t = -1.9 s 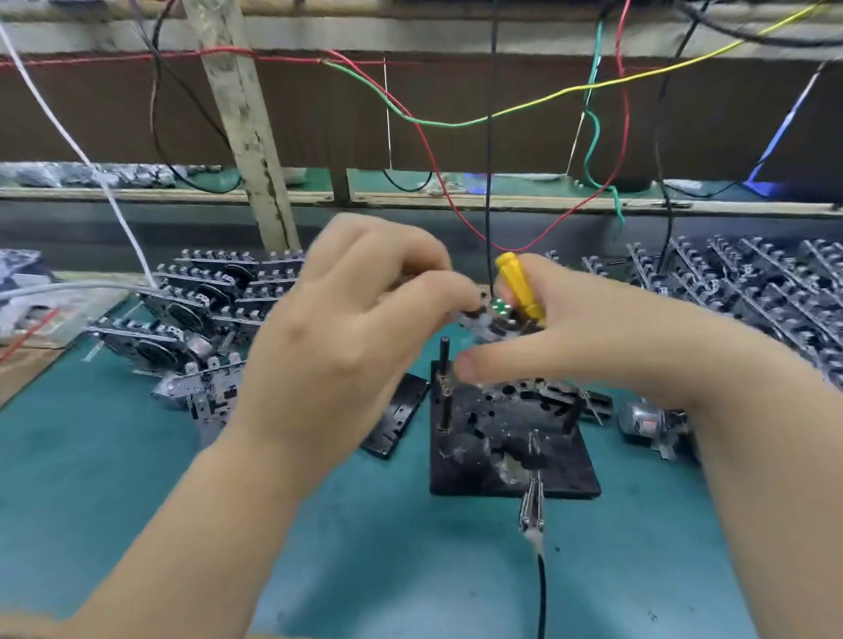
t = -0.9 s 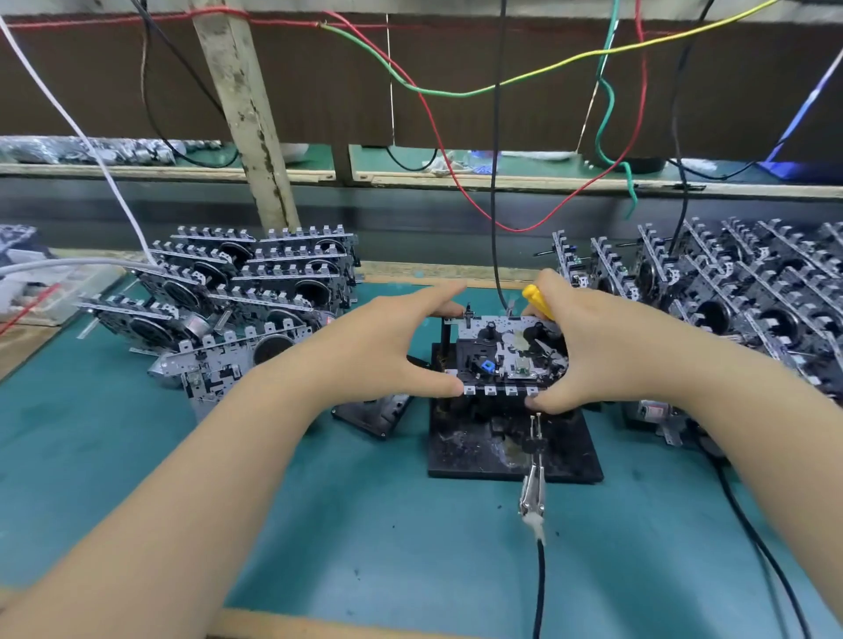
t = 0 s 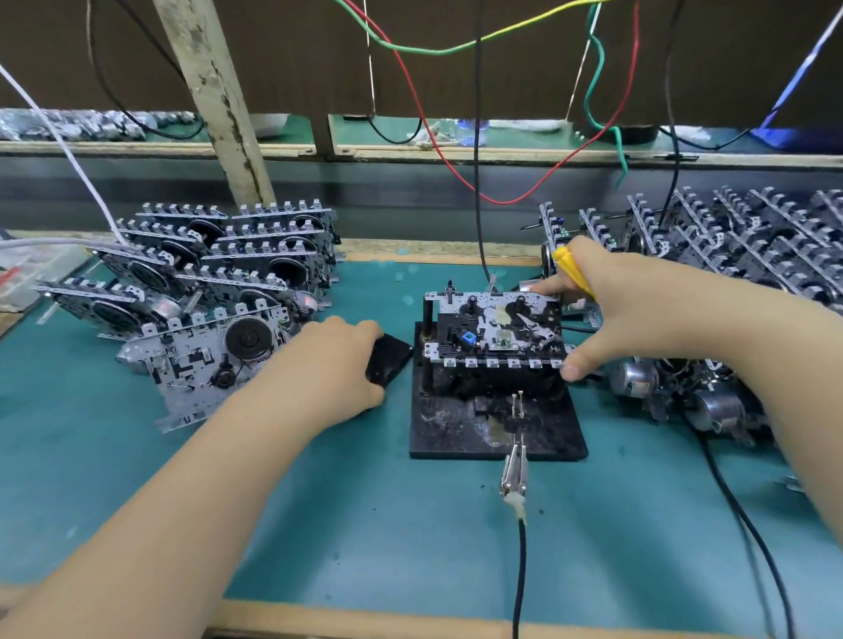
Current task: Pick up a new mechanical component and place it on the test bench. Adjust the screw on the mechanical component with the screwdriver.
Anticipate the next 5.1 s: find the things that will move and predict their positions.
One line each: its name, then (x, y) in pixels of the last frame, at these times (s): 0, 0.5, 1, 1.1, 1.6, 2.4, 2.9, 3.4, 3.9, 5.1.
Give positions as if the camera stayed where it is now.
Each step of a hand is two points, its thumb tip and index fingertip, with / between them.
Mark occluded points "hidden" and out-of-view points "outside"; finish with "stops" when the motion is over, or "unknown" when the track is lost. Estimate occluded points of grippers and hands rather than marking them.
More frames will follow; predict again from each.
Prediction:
yellow screwdriver: (572, 270) (589, 280) (609, 280) (609, 286) (613, 292) (618, 321) (610, 330) (604, 334) stops
metal cassette deck mechanism: (494, 331) (511, 342) stops
black test cassette: (382, 358) (516, 299) (522, 306) (526, 306) (518, 316) (524, 264) (552, 275) (563, 290) (570, 297) (574, 299)
metal clip probe with black cable: (515, 472) (515, 472) (515, 472) (515, 472) (517, 410) (513, 392) stops
left hand: (383, 385)/(377, 331) (483, 321)/(507, 301) (471, 361)/(499, 303) (472, 358)/(494, 305) (519, 404)/(500, 323) (524, 393)/(504, 317) (517, 398)/(500, 323) (512, 398)/(511, 330) (510, 398)/(505, 326) (514, 398)/(513, 330)
right hand: (556, 381)/(577, 294) (556, 366)/(577, 298) (560, 289)/(590, 300) (564, 291)/(595, 305) (569, 296)/(592, 309) (557, 330)/(567, 314) (544, 371)/(542, 298) (546, 377)/(548, 306) (545, 373)/(549, 307) (540, 369)/(549, 308)

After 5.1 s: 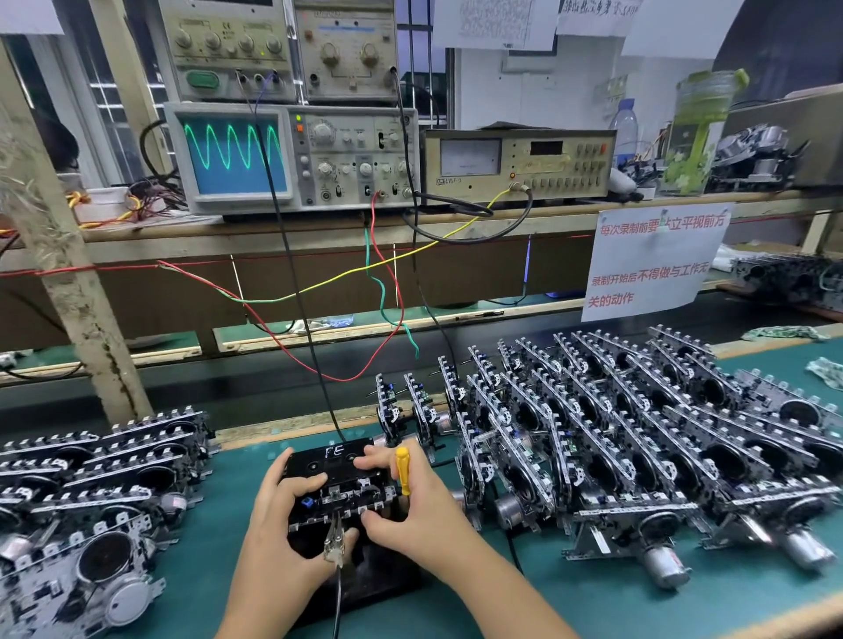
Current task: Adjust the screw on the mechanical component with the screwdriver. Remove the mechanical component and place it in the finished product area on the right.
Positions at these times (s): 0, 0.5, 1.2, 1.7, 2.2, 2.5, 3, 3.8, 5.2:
yellow screwdriver: (403, 470) (403, 470) (399, 471) (378, 485) (367, 438) (504, 355) (791, 289) outside (598, 367)
metal cassette deck mechanism: (339, 497) (339, 497) (339, 497) (330, 489) (330, 462) (454, 396) (756, 345) outside (813, 428)
black test cassette: (332, 464) (333, 463) (348, 462) (228, 492) hidden hidden hidden hidden (246, 557)
metal clip probe with black cable: (335, 541) (336, 542) (346, 609) stops
left hand: (358, 544)/(337, 486) (355, 545)/(335, 487) (353, 485)/(330, 453) (230, 503)/(231, 475) (314, 481)/(299, 455) (437, 396)/(424, 348) (737, 294)/(706, 307) outside/(819, 408) (578, 367)/(607, 391)
right hand: (365, 512)/(364, 462) (365, 514)/(365, 462) (361, 516)/(376, 436) (359, 516)/(348, 470) (347, 471)/(355, 450) (444, 402)/(496, 376) (738, 342)/(779, 318) outside (572, 383)/(567, 364)

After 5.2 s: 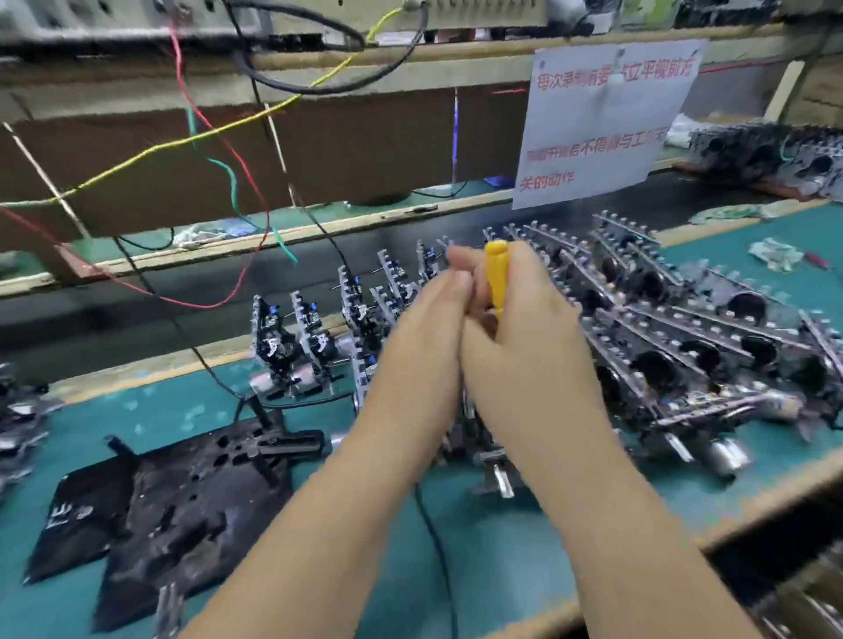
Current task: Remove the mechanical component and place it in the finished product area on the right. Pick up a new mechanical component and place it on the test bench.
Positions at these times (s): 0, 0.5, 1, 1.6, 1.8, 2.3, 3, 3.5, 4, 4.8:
yellow screwdriver: (497, 274) outside outside (70, 387) (144, 382) (172, 404) (201, 390) (230, 383) (236, 387) (218, 391)
metal cassette deck mechanism: hidden outside outside (40, 453) (117, 457) (152, 460) (161, 461) (172, 455) (167, 456) (164, 473)
black test cassette: (82, 516) (82, 516) (82, 516) (82, 516) (82, 516) (82, 516) (82, 516) (82, 516) (52, 511) (132, 439)
left hand: (470, 275)/(505, 309) outside outside outside (69, 546)/(30, 376) (111, 533)/(101, 393) (95, 532)/(110, 406) (108, 542)/(102, 414) (73, 537)/(76, 485) (135, 507)/(163, 425)
right hand: (461, 300)/(455, 273) outside outside outside/(104, 409) (126, 504)/(161, 402) (153, 518)/(185, 420) (216, 510)/(206, 416) (232, 492)/(233, 410) (225, 487)/(235, 411) (180, 419)/(198, 419)

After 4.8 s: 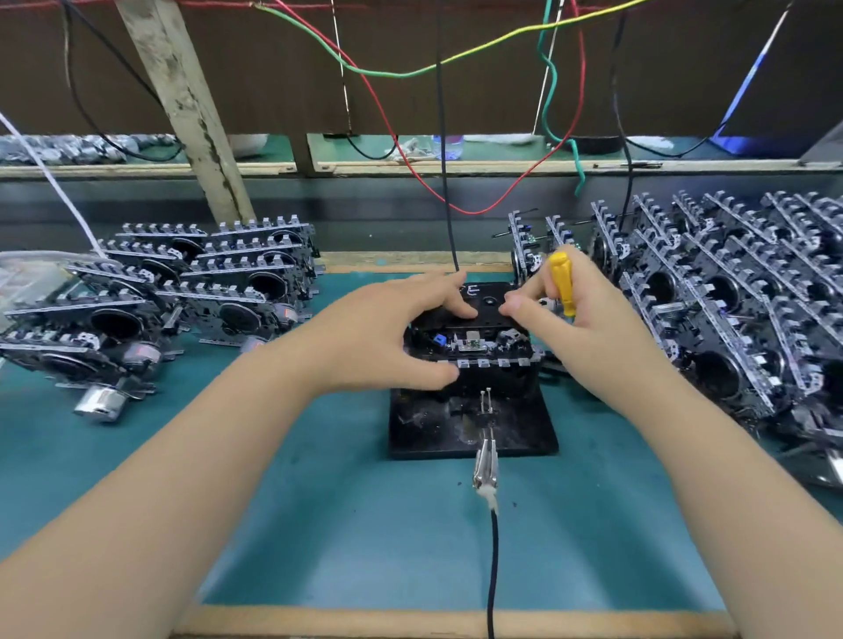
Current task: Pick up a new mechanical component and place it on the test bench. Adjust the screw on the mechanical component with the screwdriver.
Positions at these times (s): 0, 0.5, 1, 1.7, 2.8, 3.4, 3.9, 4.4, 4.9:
yellow screwdriver: (564, 283) (572, 291) (574, 308) (579, 326) (570, 334) (560, 333) (563, 332) (567, 332) (572, 333)
metal clip probe with black cable: (486, 465) (486, 465) (482, 396) (482, 390) (473, 391) stops
left hand: (453, 365)/(479, 303) (468, 413)/(468, 326) (486, 400)/(474, 340) (498, 390)/(472, 320) (487, 395)/(475, 326) (487, 393)/(477, 330) (486, 395)/(478, 330) (491, 397)/(481, 333) (489, 397)/(474, 330)
right hand: (506, 301)/(546, 303) (530, 290)/(553, 315) (525, 306)/(550, 321) (522, 332)/(518, 326) (527, 376)/(521, 309) (515, 368)/(526, 315) (513, 365)/(525, 313) (519, 356)/(524, 315) (520, 355)/(524, 313)

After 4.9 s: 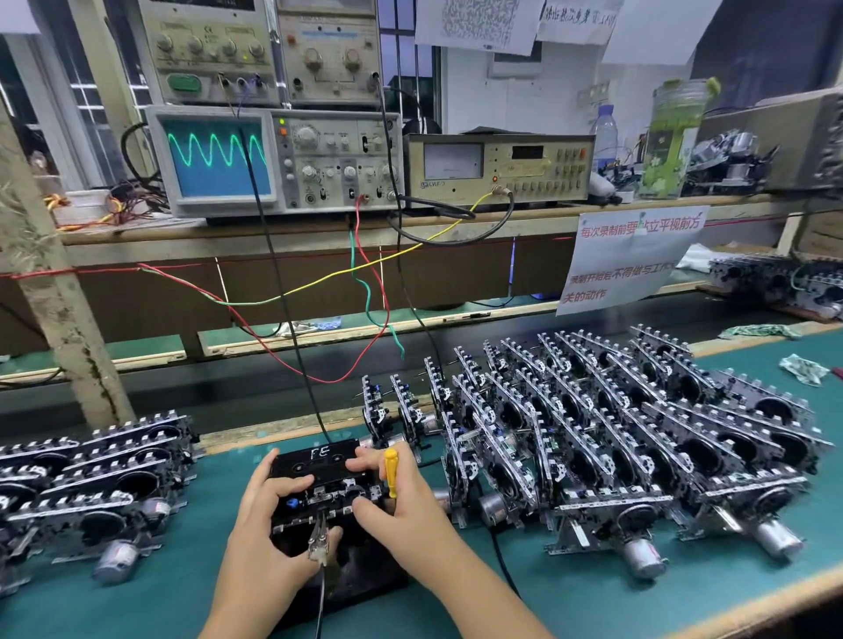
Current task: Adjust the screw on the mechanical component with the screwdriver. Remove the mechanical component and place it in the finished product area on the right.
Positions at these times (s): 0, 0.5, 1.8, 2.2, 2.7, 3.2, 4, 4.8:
yellow screwdriver: (391, 472) (391, 472) (388, 468) (370, 478) (350, 446) (505, 354) (592, 366) (224, 463)
metal cassette deck mechanism: (324, 499) (324, 499) (324, 499) (314, 491) (306, 479) (453, 399) (571, 395) hidden
black test cassette: (317, 464) (317, 465) (328, 464) (229, 441) (218, 506) (208, 569) stops
metal clip probe with black cable: (319, 541) (319, 542) (327, 610) stops
left hand: (346, 543)/(322, 485) (343, 542)/(321, 485) (334, 476)/(315, 458) (230, 445)/(219, 463) (269, 481)/(273, 481) (446, 367)/(446, 350) (540, 331)/(549, 357) (172, 495)/(203, 467)
right hand: (354, 500)/(354, 464) (356, 499)/(355, 463) (338, 512)/(356, 447) (342, 526)/(338, 457) (327, 486)/(335, 466) (447, 388)/(487, 368) (571, 401)/(594, 378) (199, 504)/(203, 489)

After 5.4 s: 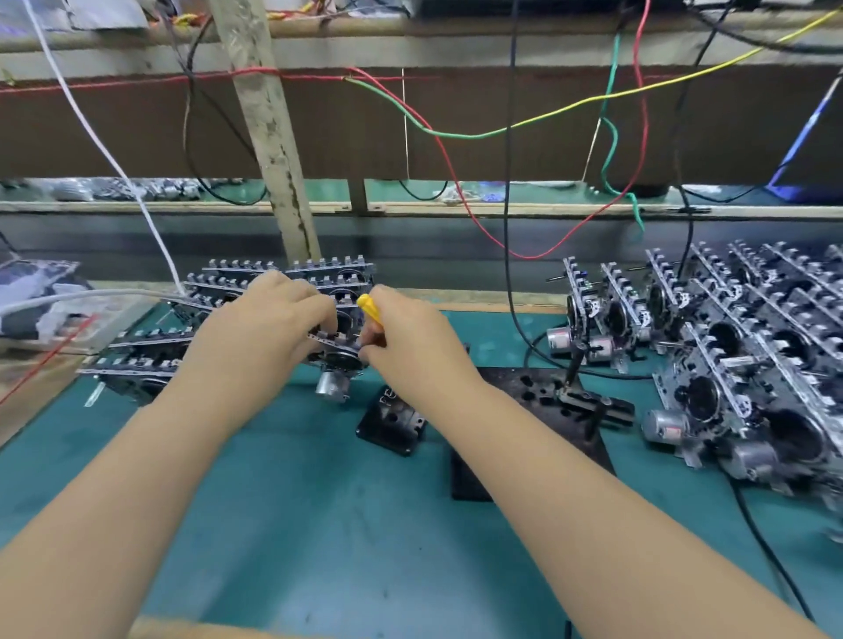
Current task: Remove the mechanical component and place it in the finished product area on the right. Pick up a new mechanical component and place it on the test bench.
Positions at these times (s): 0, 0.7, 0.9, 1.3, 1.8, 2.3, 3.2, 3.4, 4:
yellow screwdriver: (370, 310) (584, 304) (570, 331) (573, 336) (604, 330) (624, 342) (645, 313) (634, 332) (637, 356)
metal cassette deck mechanism: (332, 348) (531, 332) (522, 372) (529, 377) (532, 378) (542, 388) stops
black test cassette: (394, 420) (394, 420) (394, 420) (394, 420) (411, 387) (537, 344) (549, 350) (550, 352) (540, 353)
left hand: (315, 344)/(323, 331) (500, 351)/(517, 273) (494, 420)/(485, 282) (488, 422)/(484, 311) (408, 407)/(405, 362) (506, 362)/(531, 349) (529, 363)/(537, 349) (525, 363)/(533, 349) (527, 422)/(534, 361)
right hand: (376, 344)/(376, 331) (545, 386)/(564, 327) (553, 415)/(566, 354) (557, 423)/(550, 351) (584, 424)/(590, 348) (576, 416)/(577, 335) (585, 327)/(620, 331) (584, 331)/(607, 348) (597, 351)/(606, 372)

